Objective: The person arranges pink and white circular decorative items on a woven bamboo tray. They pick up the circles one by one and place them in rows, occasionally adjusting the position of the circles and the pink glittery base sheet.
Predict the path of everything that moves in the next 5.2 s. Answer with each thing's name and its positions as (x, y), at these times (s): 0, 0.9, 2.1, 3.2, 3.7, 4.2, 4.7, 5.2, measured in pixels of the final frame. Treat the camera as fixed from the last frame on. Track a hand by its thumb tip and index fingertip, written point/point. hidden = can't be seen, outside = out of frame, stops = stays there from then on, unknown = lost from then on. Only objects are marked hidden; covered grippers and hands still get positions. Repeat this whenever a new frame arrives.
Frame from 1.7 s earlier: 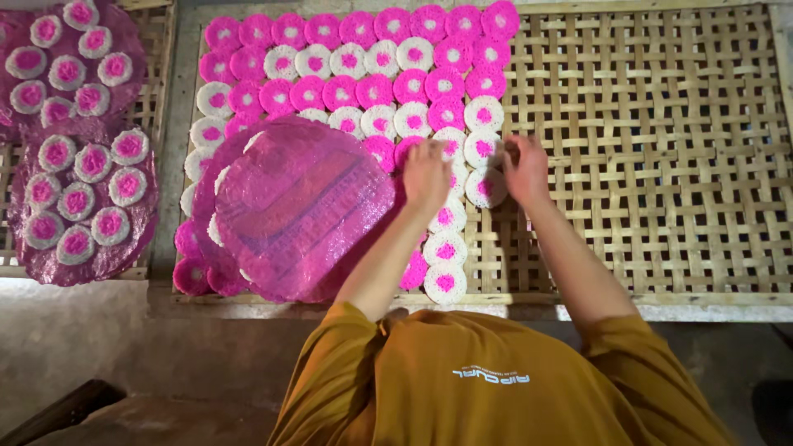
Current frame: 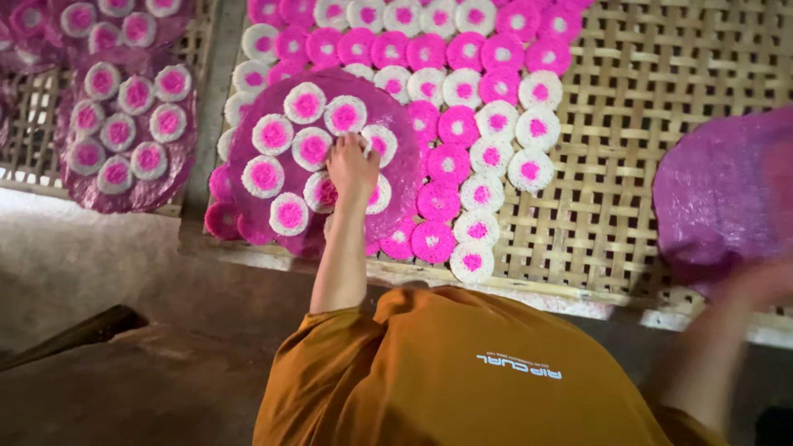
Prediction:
pink glittery round sheet: (325, 161) (325, 161) (325, 161) (325, 161) (325, 161) (325, 161) (308, 164) (316, 157)
white disc with pink center: (378, 145) (514, 192) (509, 207) stops
white disc with pink center: (375, 193) (375, 193) (364, 195) (505, 247) (498, 241) stops
white disc with pink center: hidden (344, 226) (344, 226) (336, 233) (459, 249) (497, 273) stops
left hand: (378, 154)/(364, 150) (503, 186)/(499, 171) (366, 200)/(361, 188) (336, 222)/(318, 215) (455, 258)/(447, 234) (473, 275)/(470, 261) (402, 182)/(371, 149) (362, 155)/(362, 133)

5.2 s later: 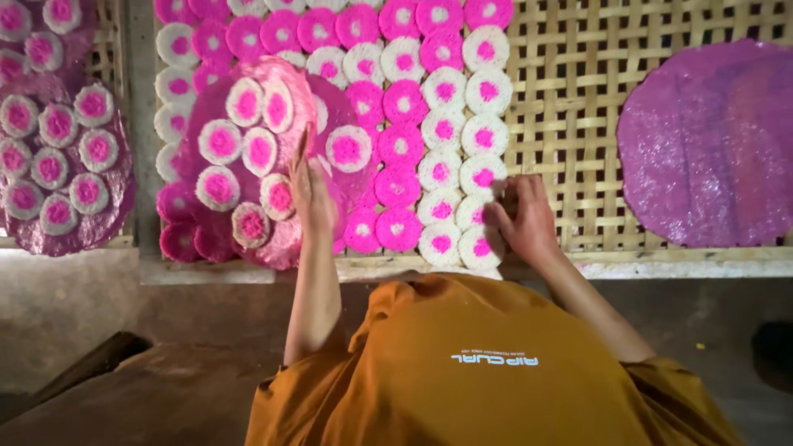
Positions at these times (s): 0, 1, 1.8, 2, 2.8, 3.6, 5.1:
pink glittery round sheet: (260, 164) (511, 78) stops
white disc with pink center: (278, 105) (545, 24) outside outside stops
white disc with pink center: (245, 102) (504, 3) (504, 3) outside outside outside outside
white disc with pink center: (259, 151) hidden (488, 99) (488, 99) (488, 99) (478, 77) outside
white disc with pink center: (219, 141) (461, 39) (461, 39) (461, 39) (461, 39) (461, 39) outside
white disc with pink center: (218, 188) hidden hidden (424, 110) stops
white disc with pink center: (280, 196) (499, 117) stops
white disc with pink center: (250, 224) hidden hidden (440, 128) stops
left hand: (313, 151)/(311, 127) (528, 45)/(532, 10) outside outside outside (449, 46)/(439, 24) outside
right hand: (495, 203)/(510, 186) (552, 32)/(546, 24) outside outside outside (516, 89)/(505, 66) outside

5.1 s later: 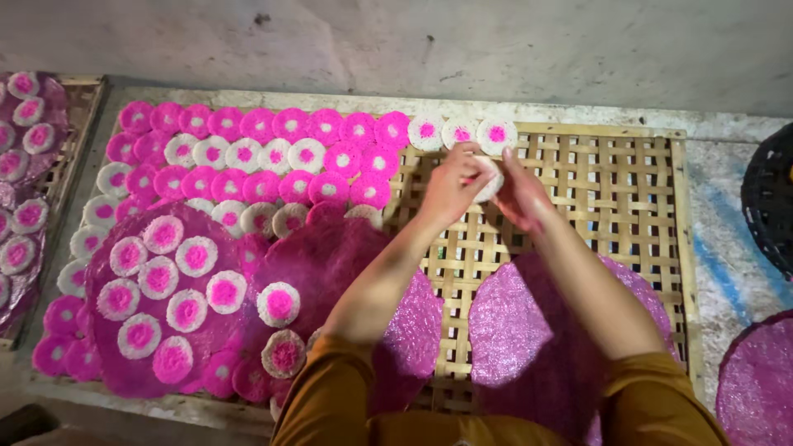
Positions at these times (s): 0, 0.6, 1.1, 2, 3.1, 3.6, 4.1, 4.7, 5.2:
white disc with pink center: (486, 178) (526, 131) (503, 135) (503, 135) (509, 125) stops
white disc with pink center: (279, 304) (279, 304) (281, 285) (401, 141) (402, 149) stops
white disc with pink center: (321, 347) (321, 347) (321, 347) (321, 347) (321, 347) (327, 313) (569, 140) (538, 124) (553, 127)
white disc with pink center: (284, 353) (284, 353) (284, 353) (284, 353) (284, 353) (284, 353) (284, 353) (267, 313) (417, 222)
left hand: (479, 172)/(470, 154) (349, 258)/(344, 245) (274, 303)/(261, 304) (379, 139)/(377, 130) (293, 323)/(280, 313) (335, 306)/(327, 290) (493, 229)/(488, 213) (274, 328)/(247, 314) (408, 238)/(395, 230)
right hand: (500, 154)/(482, 163) (529, 123)/(535, 111) (383, 217)/(381, 204) (406, 142)/(413, 128) (523, 112)/(529, 100) (480, 150)/(477, 153) (568, 142)/(575, 128) (535, 125)/(550, 103) (439, 210)/(426, 213)

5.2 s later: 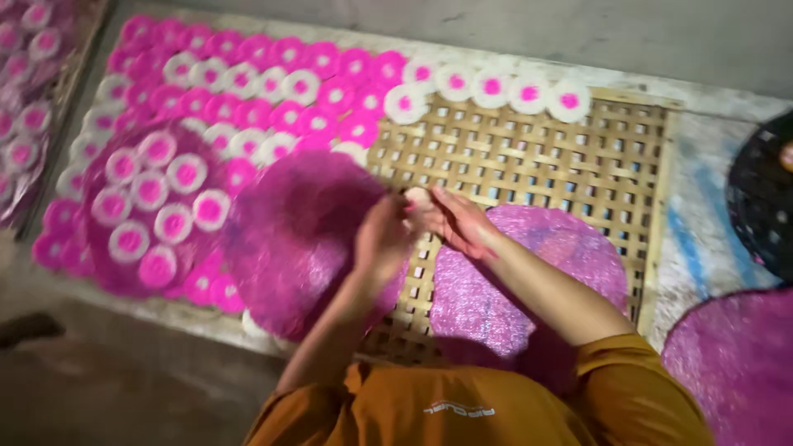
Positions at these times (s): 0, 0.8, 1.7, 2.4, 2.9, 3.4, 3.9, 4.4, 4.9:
pink glittery round sheet: (530, 295) (530, 295) (530, 295) (567, 293) outside hidden hidden hidden outside
pink glittery round sheet: (317, 245) (327, 269) (390, 278) (566, 318) outside hidden hidden hidden outside
pink glittery round sheet: (155, 208) (155, 208) (155, 208) (155, 208) (155, 208) (155, 208) (206, 241) (290, 240) (533, 281)
white disc with pink center: (418, 203) (594, 125) (642, 103) stops
white disc with pink center: (186, 173) (186, 173) (186, 173) (186, 173) (186, 173) (186, 173) (230, 205) (319, 212) (595, 294)
pale pink disc with pink center: (156, 149) (156, 149) (156, 149) (156, 149) (156, 149) (156, 149) (195, 184) (291, 187) (609, 266)
pale pink disc with pink center: (123, 166) (123, 166) (123, 166) (123, 166) (123, 166) (123, 166) (168, 196) (266, 191) (545, 229)
pale pink disc with pink center: (149, 191) (149, 191) (149, 191) (149, 191) (149, 191) (149, 191) (198, 221) (287, 223) (542, 267)
pale pink disc with pink center: (110, 206) (110, 206) (110, 206) (110, 206) (110, 206) (110, 206) (161, 236) (246, 216) (496, 243)
white disc with pink center: (174, 223) (174, 223) (174, 223) (174, 223) (174, 223) (174, 223) (225, 255) (303, 266) (536, 318)
white disc with pink center: (211, 209) (211, 209) (211, 209) (211, 209) (211, 209) (211, 209) (260, 242) (343, 261) (586, 348)
white disc with pink center: (129, 240) (129, 240) (129, 240) (129, 240) (129, 240) (129, 240) (176, 276) (246, 266) (490, 296)
pink disc with pale rim: (157, 265) (157, 265) (157, 265) (157, 265) (157, 265) (192, 280) (222, 292) (283, 305) (485, 332)
left hand: (407, 219)/(395, 209) (383, 278)/(375, 253) (423, 306)/(409, 285) (482, 305)/(474, 265) (423, 288)/(408, 258) (171, 294)/(137, 288) (119, 309)/(102, 290) (185, 292)/(188, 265) (505, 304)/(519, 280)
right hand: (443, 192)/(428, 194) (622, 118)/(634, 105) (480, 297)/(479, 289) (671, 346)/(688, 335) outside (400, 251)/(398, 242) (243, 219)/(247, 207) (331, 232)/(338, 230) (637, 317)/(646, 304)

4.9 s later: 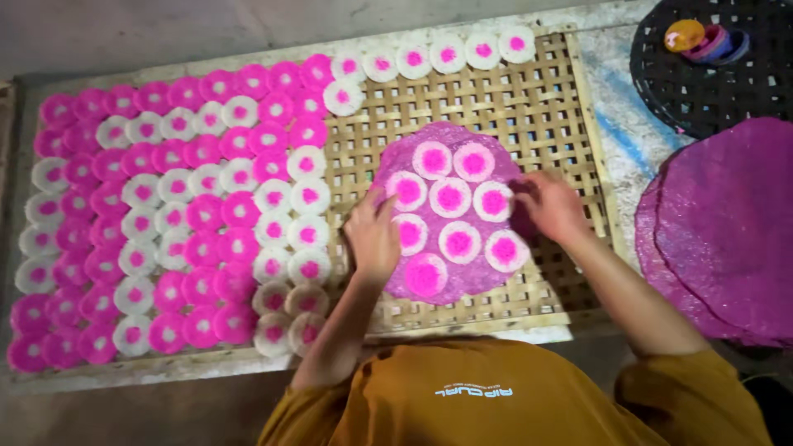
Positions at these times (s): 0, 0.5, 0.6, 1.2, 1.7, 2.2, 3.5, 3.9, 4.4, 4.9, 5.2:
pink glittery round sheet: (449, 213) (429, 202) stops
white disc with pink center: (493, 201) (512, 161) (522, 130) (528, 23) (522, 13) stops
pale pink disc with pink center: (473, 162) (486, 128) (484, 129) (472, 137) (463, 143) (428, 98) (351, 73) stops
pale pink disc with pink center: (432, 160) (423, 146) (423, 146) (423, 146) (423, 146) (423, 146) (437, 143) (388, 80) (380, 63) stops
pale pink disc with pink center: (450, 197) (437, 193) (435, 192) (435, 192) (435, 192) (435, 192) (435, 192) (435, 192) (435, 192) (460, 188) (452, 132)
pale pink disc with pink center: (405, 191) (388, 181) stops
white disc with pink center: (460, 243) (442, 232) stops
white disc with pink center: (504, 250) (487, 234) stops
white disc with pink center: (408, 234) hidden hidden hidden (379, 207) stops
pink disc with pale rim: (425, 274) (408, 264) stops
left hand: (398, 222)/(399, 196) (501, 155)/(508, 134) (514, 117)/(514, 108) outside (438, 107)/(439, 98) (407, 105)/(403, 91) (415, 107)/(410, 103) (363, 61)/(359, 58) (377, 87)/(374, 78) (435, 156)/(432, 151) (411, 95)/(414, 91)
right hand: (513, 197)/(516, 185) (524, 136)/(520, 134) (539, 101)/(533, 102) outside (478, 134)/(467, 110) (420, 75)/(420, 75) (419, 96)/(409, 106) (380, 58)/(378, 44) (390, 60)/(389, 42) (444, 156)/(435, 160) (438, 93)/(433, 85)

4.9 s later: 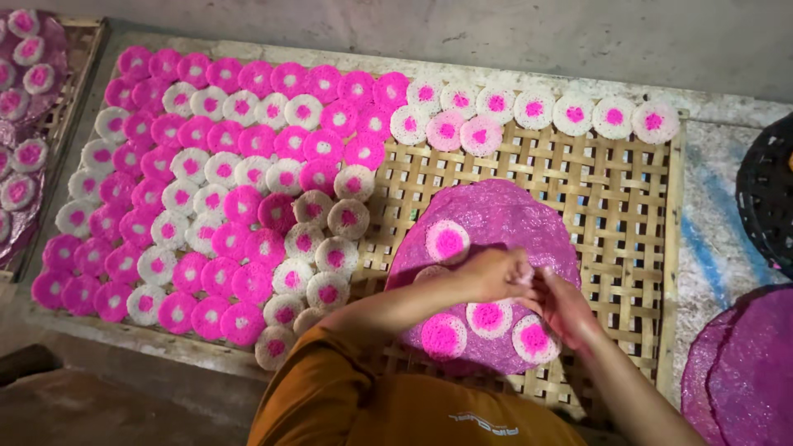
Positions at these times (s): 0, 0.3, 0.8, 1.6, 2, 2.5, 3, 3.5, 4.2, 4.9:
pale pink disc with pink center: (523, 275) (532, 209) (514, 134) (512, 120) stops
pale pink disc with pink center: (447, 242) (447, 242) (447, 242) (439, 239) (546, 161) (562, 128) (592, 114) stops
white disc with pink center: (489, 316) (489, 316) (489, 316) (489, 316) (489, 316) (489, 316) (494, 306) (566, 193) (625, 101) (626, 113)
white disc with pink center: (535, 338) (535, 338) (535, 338) (535, 338) (535, 338) (535, 338) (535, 338) (535, 338) (535, 338) (547, 325)
left hand: (525, 285)/(520, 271) (514, 198)/(518, 190) (503, 125)/(500, 115) (458, 233)/(450, 232) (547, 147)/(543, 133) (549, 128)/(550, 112) (495, 302)/(513, 280) (581, 206)/(577, 194) (614, 104)/(616, 86) (565, 322)/(565, 304)
right hand: (532, 281)/(520, 277) (546, 207)/(542, 192) (526, 124)/(537, 106) (501, 247)/(501, 236) (561, 154)/(551, 143) (570, 129)/(586, 110) (564, 259)/(563, 247) (615, 201)/(586, 199) (635, 101)/(654, 82) (579, 254)/(576, 242)

